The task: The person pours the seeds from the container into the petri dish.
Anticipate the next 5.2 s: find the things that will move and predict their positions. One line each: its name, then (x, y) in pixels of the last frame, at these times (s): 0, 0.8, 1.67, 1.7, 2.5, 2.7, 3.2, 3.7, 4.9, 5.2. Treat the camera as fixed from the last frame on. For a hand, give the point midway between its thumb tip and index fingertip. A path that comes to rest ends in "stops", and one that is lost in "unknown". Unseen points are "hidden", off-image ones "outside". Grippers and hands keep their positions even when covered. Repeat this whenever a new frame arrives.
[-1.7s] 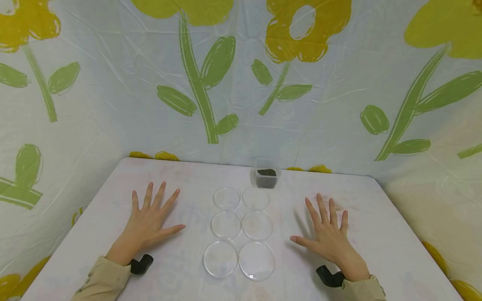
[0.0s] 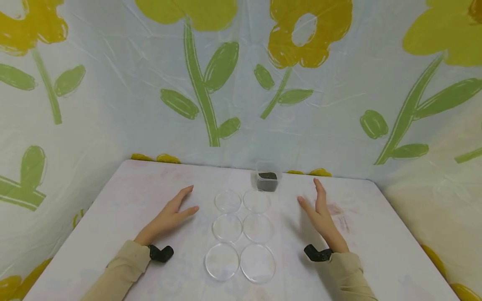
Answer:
left hand: (203, 196) (225, 189) (228, 197) (229, 197) unknown
right hand: (315, 188) (302, 174) (283, 176) (284, 176) (287, 176) (287, 177) (288, 177) (285, 174) stops

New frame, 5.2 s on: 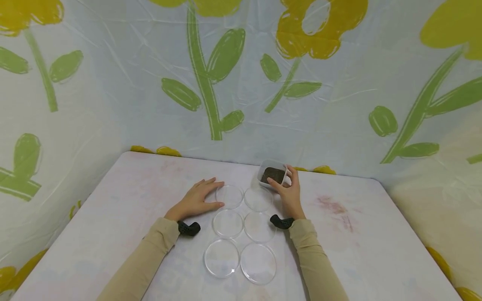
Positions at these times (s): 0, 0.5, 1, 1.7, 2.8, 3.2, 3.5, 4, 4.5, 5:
clear plastic container of dark seeds: (273, 174) (276, 173) (272, 171) (265, 174) (255, 178) (253, 180) (252, 180) (252, 180) (253, 177) (250, 176)
right hand: (286, 172) (286, 170) (283, 170) (276, 172) (262, 177) (261, 178) stops

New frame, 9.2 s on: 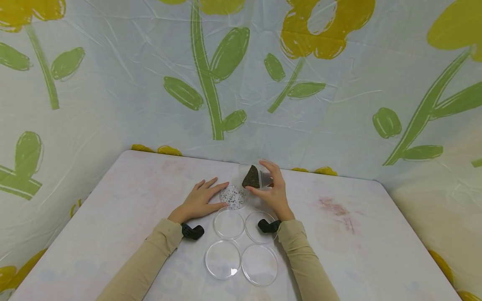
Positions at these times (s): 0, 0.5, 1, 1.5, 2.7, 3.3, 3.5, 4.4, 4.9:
clear plastic container of dark seeds: (254, 177) (254, 177) (254, 177) (253, 174) (244, 174) (250, 174) (254, 173) (284, 176) (288, 180)
right hand: (262, 175) (262, 175) (262, 176) (261, 172) (252, 172) (259, 172) (265, 169) (302, 166) (307, 172)

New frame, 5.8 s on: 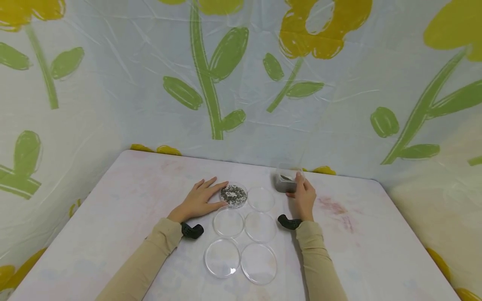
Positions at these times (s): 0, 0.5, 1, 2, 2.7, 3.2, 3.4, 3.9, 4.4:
clear round petri dish lid: (261, 199) (261, 199) (261, 199) (261, 199) (262, 199) (262, 200) (261, 200) (259, 189) (251, 187)
right hand: (304, 176) (307, 182) (294, 192) (275, 199) (276, 199) (277, 198) (276, 196) (269, 188) (260, 186)

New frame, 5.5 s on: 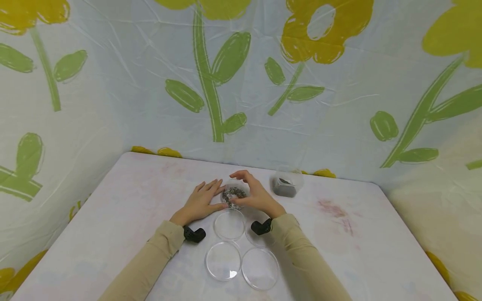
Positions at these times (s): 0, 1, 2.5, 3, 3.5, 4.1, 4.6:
left hand: (235, 194) (234, 195) (224, 221) (227, 224) (230, 224) stops
right hand: (239, 188) (236, 193) (311, 170) (304, 183) (301, 183) (299, 185) (300, 178)

